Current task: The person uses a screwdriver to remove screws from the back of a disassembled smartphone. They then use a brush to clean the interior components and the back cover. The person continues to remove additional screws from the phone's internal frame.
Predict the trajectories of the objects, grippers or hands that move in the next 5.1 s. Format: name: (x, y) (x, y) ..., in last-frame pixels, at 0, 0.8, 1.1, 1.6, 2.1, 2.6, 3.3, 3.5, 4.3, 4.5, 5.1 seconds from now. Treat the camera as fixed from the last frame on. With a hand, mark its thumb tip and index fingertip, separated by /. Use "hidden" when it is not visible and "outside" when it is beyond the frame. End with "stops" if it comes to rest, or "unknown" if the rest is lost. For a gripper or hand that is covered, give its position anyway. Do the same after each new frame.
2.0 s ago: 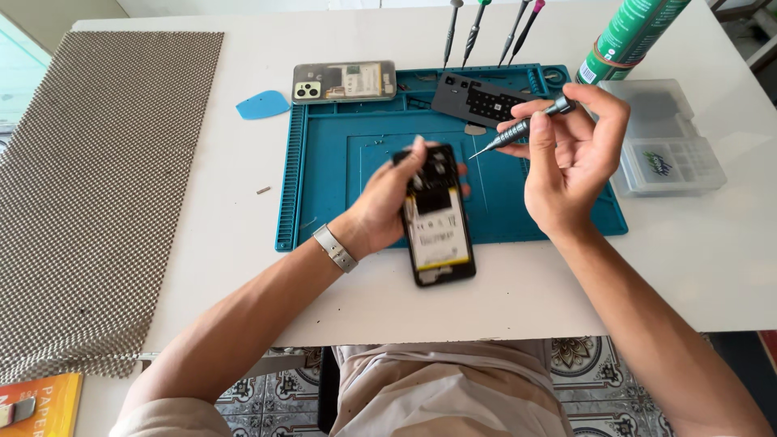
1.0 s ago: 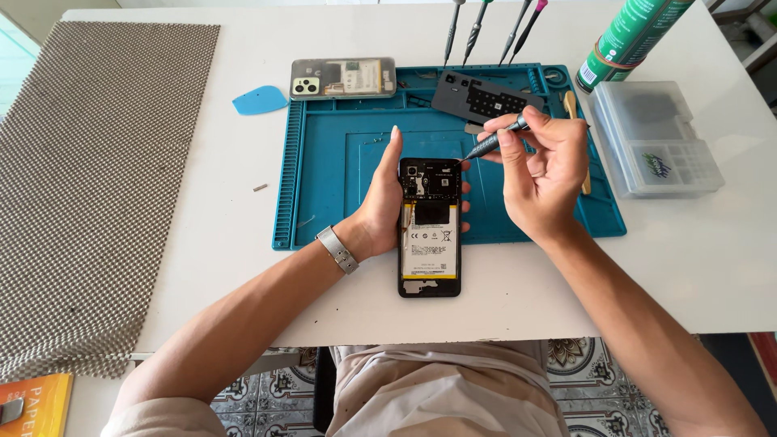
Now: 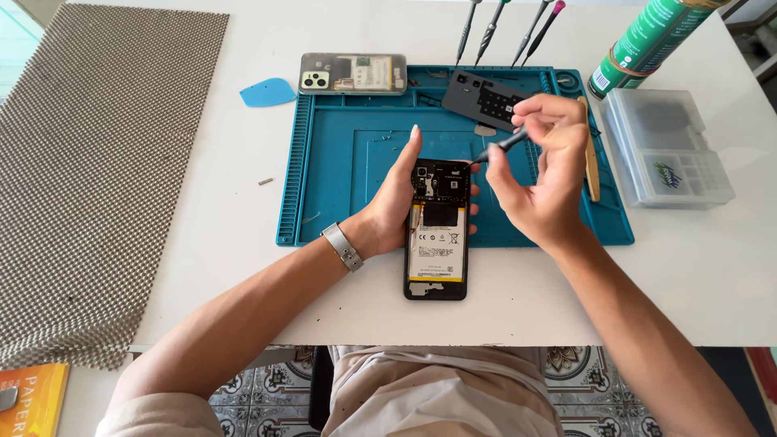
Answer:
black smartphone with exposed battery: (437, 229) (436, 228) (436, 228) (436, 227) (438, 228) (415, 177) (431, 169) (442, 182) (441, 191) stops
gray metal precision screwdriver: (501, 144) (499, 145) (500, 147) (499, 150) (500, 139) (555, 129) (489, 187) (498, 182) (502, 133) (501, 126) (468, 142)
left hand: (415, 127)/(479, 169) (416, 124)/(480, 168) (416, 125)/(480, 167) (417, 122)/(480, 169) (413, 124)/(481, 168) (364, 126)/(415, 105) (384, 117)/(411, 115) (422, 131)/(412, 150) (420, 214)/(398, 141) (392, 115)/(389, 113) (421, 147)/(411, 137)
right hand: (494, 150)/(533, 134) (495, 150)/(532, 128) (499, 137)/(542, 127) (503, 137)/(542, 134) (506, 133)/(536, 118) (523, 125)/(543, 91) (457, 229)/(474, 146) (476, 231)/(483, 143) (497, 140)/(505, 134) (501, 130)/(504, 121) (484, 144)/(481, 137)

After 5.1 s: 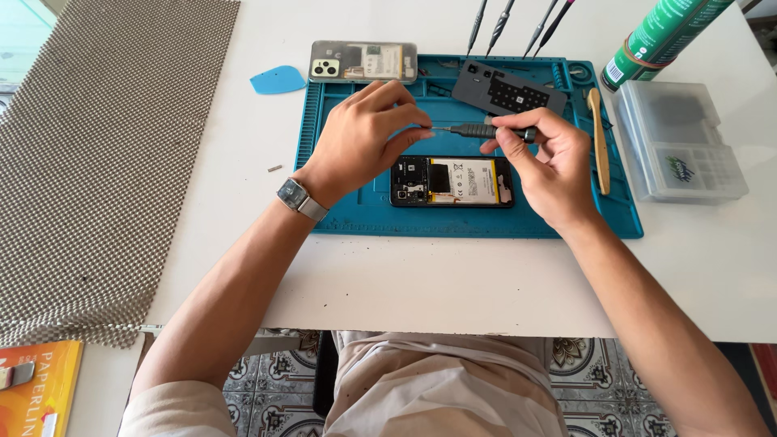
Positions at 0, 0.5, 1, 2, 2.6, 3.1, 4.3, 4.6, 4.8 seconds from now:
gray metal precision screwdriver: (481, 131) (503, 132) (496, 137) (430, 118) (423, 128) (420, 120) (429, 127) stops
left hand: (433, 136)/(422, 126) (385, 118)/(384, 118) (396, 138)/(387, 138) (395, 217)/(399, 155) (398, 213)/(391, 153) (399, 214)/(398, 154) (401, 102)/(419, 63) (407, 97)/(419, 75) (416, 110)/(418, 115)
right hand: (498, 133)/(495, 127) (504, 130)/(515, 125) (481, 118)/(486, 101) (421, 132)/(439, 86) (401, 139)/(421, 104) (403, 136)/(416, 93) (433, 136)/(443, 117) (427, 138)/(433, 114) (427, 134)/(436, 118)

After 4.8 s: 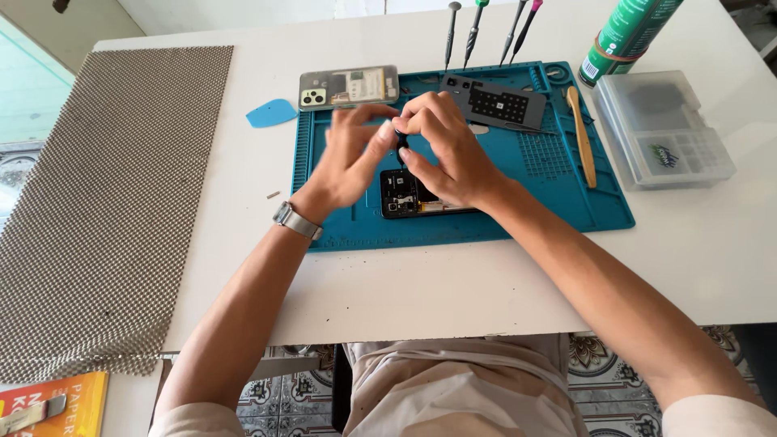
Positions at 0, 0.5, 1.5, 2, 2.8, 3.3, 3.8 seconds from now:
gray metal precision screwdriver: (402, 143) (404, 139) (423, 119) (423, 127) (417, 134) stops
left hand: (389, 131)/(396, 134) (358, 93)/(371, 95) (384, 157)/(396, 144) (387, 148)/(383, 146) (380, 142)/(378, 141) (382, 152)/(376, 150) (380, 137)/(388, 133)
right hand: (402, 152)/(409, 136) (400, 151)/(407, 132) (417, 124)/(434, 92) (418, 128)/(431, 95) (410, 141)/(419, 105) (401, 152)/(413, 115) (405, 150)/(417, 123)

